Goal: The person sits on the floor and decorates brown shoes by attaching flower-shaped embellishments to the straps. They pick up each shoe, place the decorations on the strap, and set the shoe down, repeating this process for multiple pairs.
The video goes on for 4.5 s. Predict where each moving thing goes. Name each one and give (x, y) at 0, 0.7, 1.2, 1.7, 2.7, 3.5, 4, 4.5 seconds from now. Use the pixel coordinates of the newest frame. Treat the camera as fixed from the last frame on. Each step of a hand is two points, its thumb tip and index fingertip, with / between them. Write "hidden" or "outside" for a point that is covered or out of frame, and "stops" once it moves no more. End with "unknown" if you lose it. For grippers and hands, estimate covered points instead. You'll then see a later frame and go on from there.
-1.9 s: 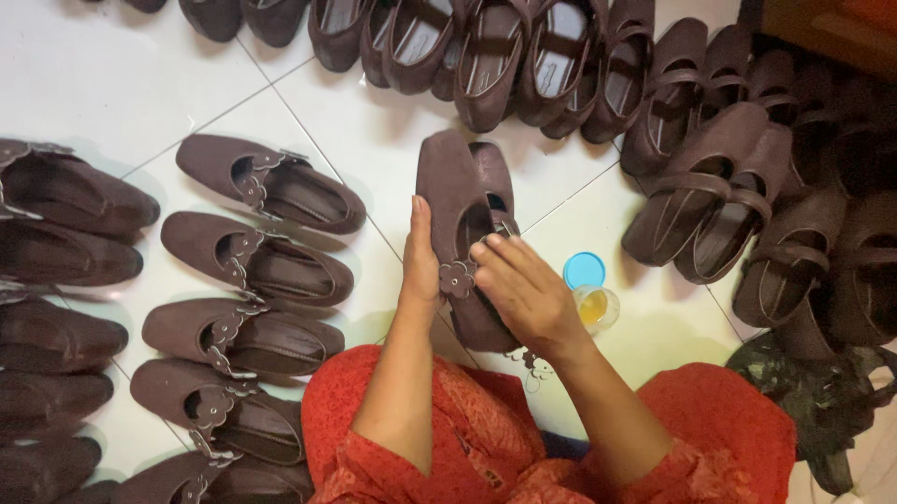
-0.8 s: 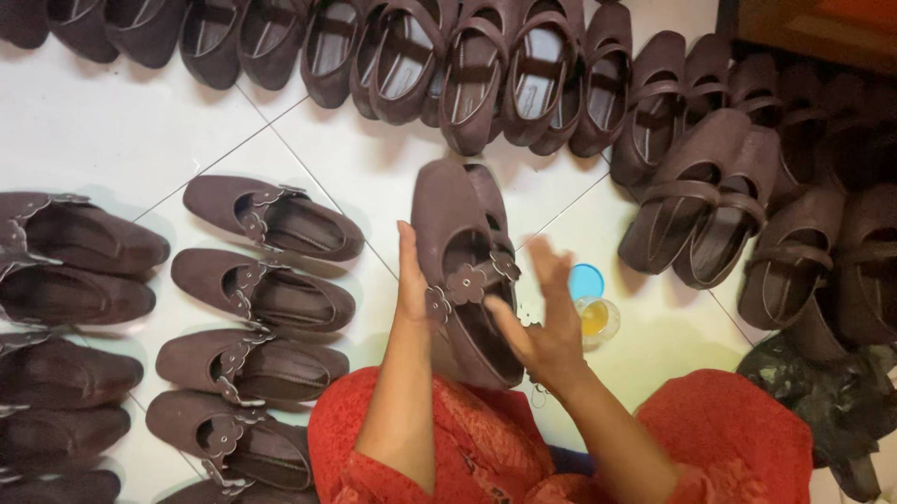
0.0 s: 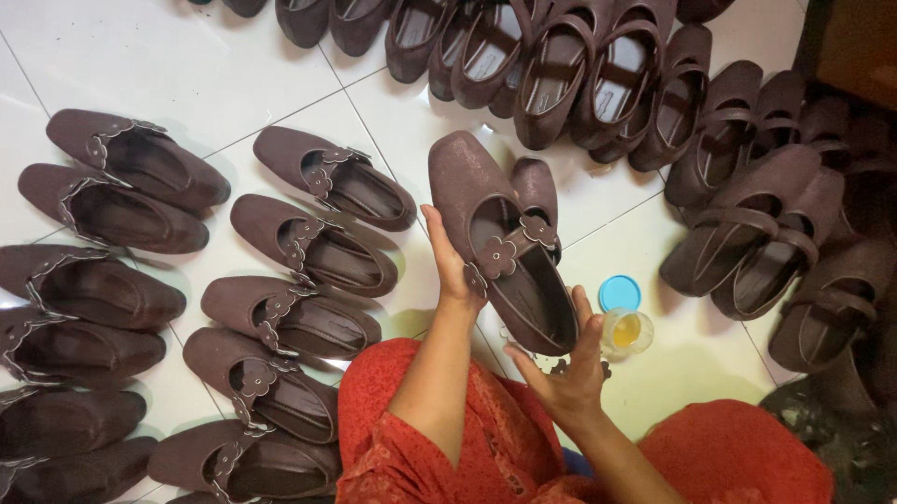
brown shoe with flower-covered strap: (499, 244) (627, 221) (600, 252) (480, 235) stops
brown shoe with plain strap: (535, 193) (529, 242) (421, 173) (392, 158) (573, 232) stops
brown flower embellishment with white back: hidden (560, 318) (560, 318) (560, 318) (560, 318) hidden hidden (612, 304)
left hand: (421, 207)/(482, 190) (539, 277)/(496, 241) (412, 234)/(387, 200) (424, 230)/(394, 197) (562, 264)/(560, 218) (554, 332)/(560, 321) (615, 325)/(614, 310) (600, 304)/(606, 289)
right hand: (513, 347)/(606, 317) (623, 316)/(758, 292) (603, 335)/(723, 310) (487, 342)/(554, 297) (632, 360)/(647, 339) (608, 353)/(630, 334) (612, 367)/(636, 371) (655, 356)/(645, 330)

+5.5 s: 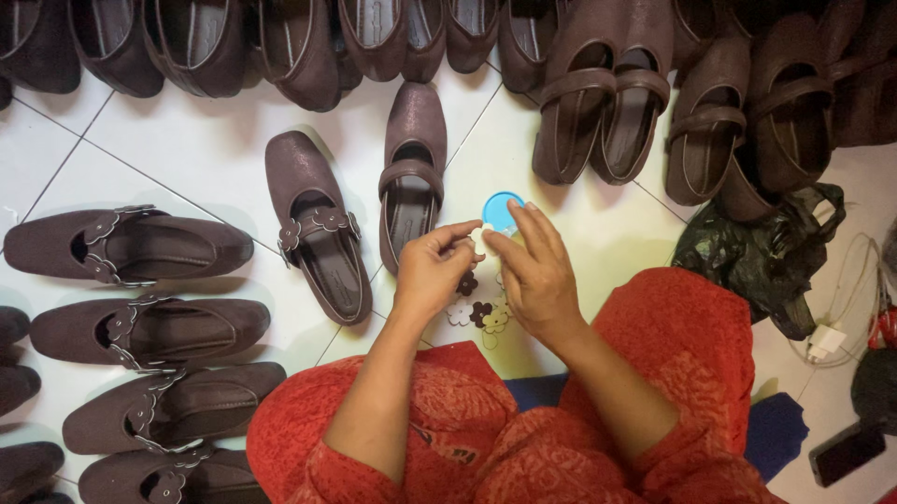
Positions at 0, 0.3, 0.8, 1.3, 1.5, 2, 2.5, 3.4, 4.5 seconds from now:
brown shoe with plain strap: (412, 171) (412, 171) (412, 171) (412, 171) (412, 163) (431, 211) (436, 202) stops
brown flower embellishment with white back: (481, 239) (482, 240) (487, 241) (501, 241) (502, 230) (455, 235) (443, 230) (433, 238) (424, 233)
left hand: (470, 244)/(479, 225) (469, 244)/(477, 225) (469, 243)/(479, 227) (459, 227)/(456, 208) (458, 211)/(428, 185) (423, 245)/(424, 228) (414, 248)/(429, 230) (439, 264)/(433, 233) (429, 244)/(423, 238)
right hand: (505, 256)/(489, 233) (510, 254)/(497, 233) (528, 249)/(527, 211) (520, 246)/(555, 189) (522, 236)/(553, 179) (480, 238)/(489, 172) (466, 224)/(459, 158) (454, 235)/(449, 175) (443, 238)/(439, 178)

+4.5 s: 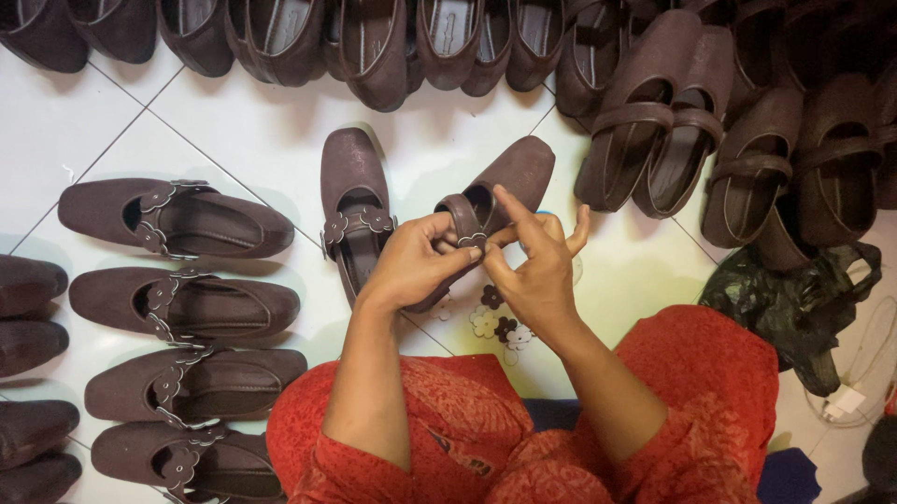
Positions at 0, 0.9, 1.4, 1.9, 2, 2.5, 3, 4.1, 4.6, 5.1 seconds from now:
brown shoe with plain strap: (484, 213) (490, 196) (483, 175) (483, 188) (482, 188) (473, 182) (468, 184) (462, 191) stops
brown flower embellishment with white back: (472, 244) (480, 229) (481, 212) (490, 210) (491, 211) (481, 215) (479, 216) (474, 212) stops
left hand: (474, 255)/(468, 248) (485, 238)/(483, 227) (483, 216)/(479, 203) (463, 208)/(476, 210) (468, 208)/(475, 210) (484, 214)/(477, 203) (485, 215)/(476, 207) (480, 211)/(473, 208) stops
right hand: (490, 251)/(497, 192) (552, 248)/(639, 197) (501, 227)/(564, 169) (530, 206)/(558, 168) (526, 208)/(561, 164) (510, 220)/(557, 159) (502, 217)/(547, 163) (491, 232)/(569, 188) (489, 235)/(566, 192) (486, 236)/(557, 192)

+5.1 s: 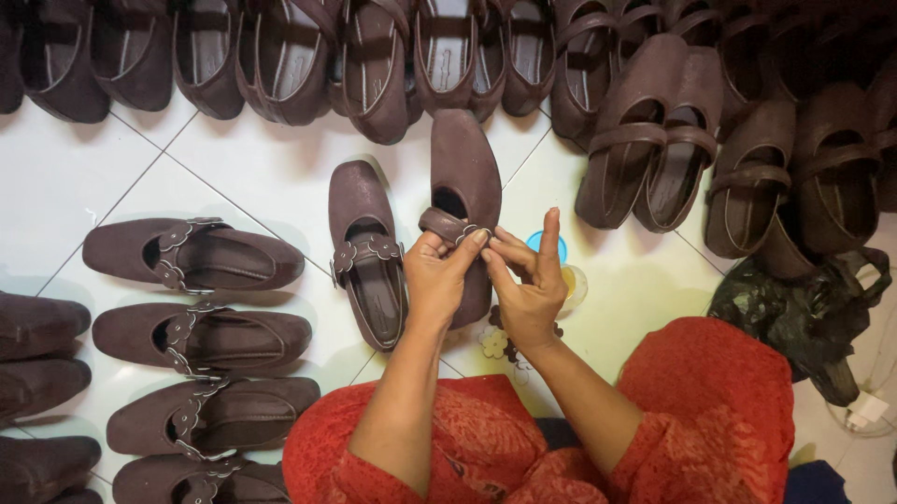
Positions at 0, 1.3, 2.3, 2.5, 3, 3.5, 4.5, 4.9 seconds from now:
brown shoe with plain strap: (464, 214) (477, 195) (522, 217) (536, 212) stops
brown flower embellishment with white back: (474, 234) (506, 188) stops
brown flower embellishment with white back: (502, 318) (502, 318) (502, 318) (504, 319) (509, 320) (522, 306) (527, 277) (529, 278)
left hand: (479, 234)/(474, 230) (455, 229)/(482, 225) (529, 287)/(511, 297) (524, 306)/(523, 296) (504, 314)/(505, 311) (520, 306)/(511, 292) (517, 278)/(515, 239) (515, 280)/(513, 239)
right hand: (490, 257)/(556, 211) (516, 272)/(605, 201) (551, 177)/(584, 85) (588, 241)/(588, 201) (544, 317)/(558, 285) (554, 325)/(569, 303) (558, 305)/(540, 281) (549, 300)/(535, 276)

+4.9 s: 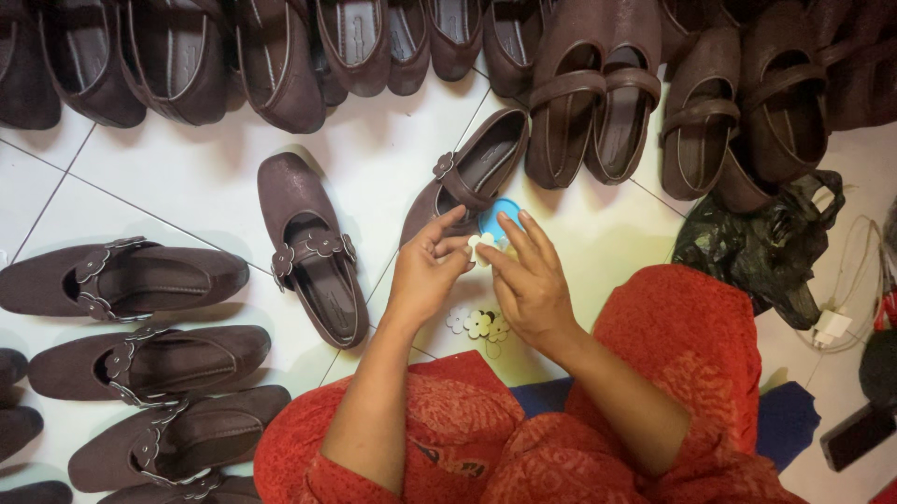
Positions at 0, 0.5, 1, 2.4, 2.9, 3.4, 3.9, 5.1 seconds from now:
brown shoe with plain strap: (467, 176) (467, 176) (467, 176) (471, 181) (482, 181) (479, 186) (591, 334) (629, 368)
brown flower embellishment with white back: (481, 248) (480, 254) (479, 255) (540, 223) (552, 223) (577, 243) (601, 344) (595, 333)
left hand: (466, 252)/(460, 210) (465, 255)/(457, 212) (466, 254)/(455, 209) (485, 229)/(474, 213) (500, 199)/(479, 207) (485, 199)/(465, 208) (542, 356)/(539, 318) (600, 349)/(572, 345)
right hand: (499, 269)/(481, 247) (498, 277)/(477, 251) (503, 270)/(486, 245) (559, 232)/(594, 178) (569, 234)/(610, 172) (597, 243)/(631, 171) (622, 331)/(643, 237) (612, 329)/(644, 241)

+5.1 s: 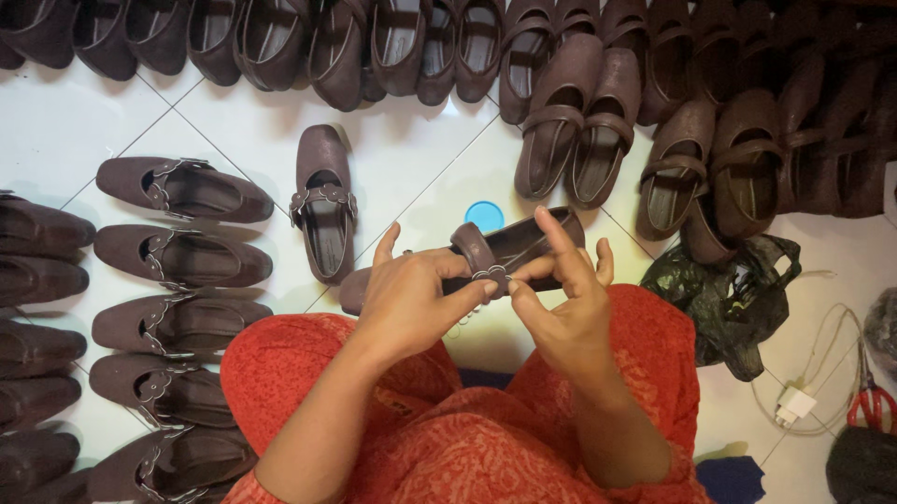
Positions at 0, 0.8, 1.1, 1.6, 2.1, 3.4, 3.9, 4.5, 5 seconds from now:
brown shoe with plain strap: (469, 260) (435, 186) (427, 194) (430, 198) (435, 198) (435, 200) (436, 200) (442, 179) (442, 179)
brown flower embellishment with white back: (492, 280) (458, 203) (456, 210) (454, 220) (455, 225) hidden hidden (464, 201) (464, 201)
left hand: (490, 289)/(476, 290) (455, 207)/(444, 206) (450, 222)/(441, 219) (448, 226)/(441, 228) (433, 236)/(434, 234) (434, 238)/(436, 235) (434, 235)/(435, 234) (437, 221)/(433, 218) (448, 308)/(452, 302)
right hand: (512, 286)/(539, 215) (520, 246)/(551, 190) (467, 226)/(465, 177) (462, 225)/(454, 167) (457, 236)/(453, 171) (452, 236)/(450, 171) (460, 233)/(448, 173) (515, 282)/(513, 253) (483, 266)/(517, 208)

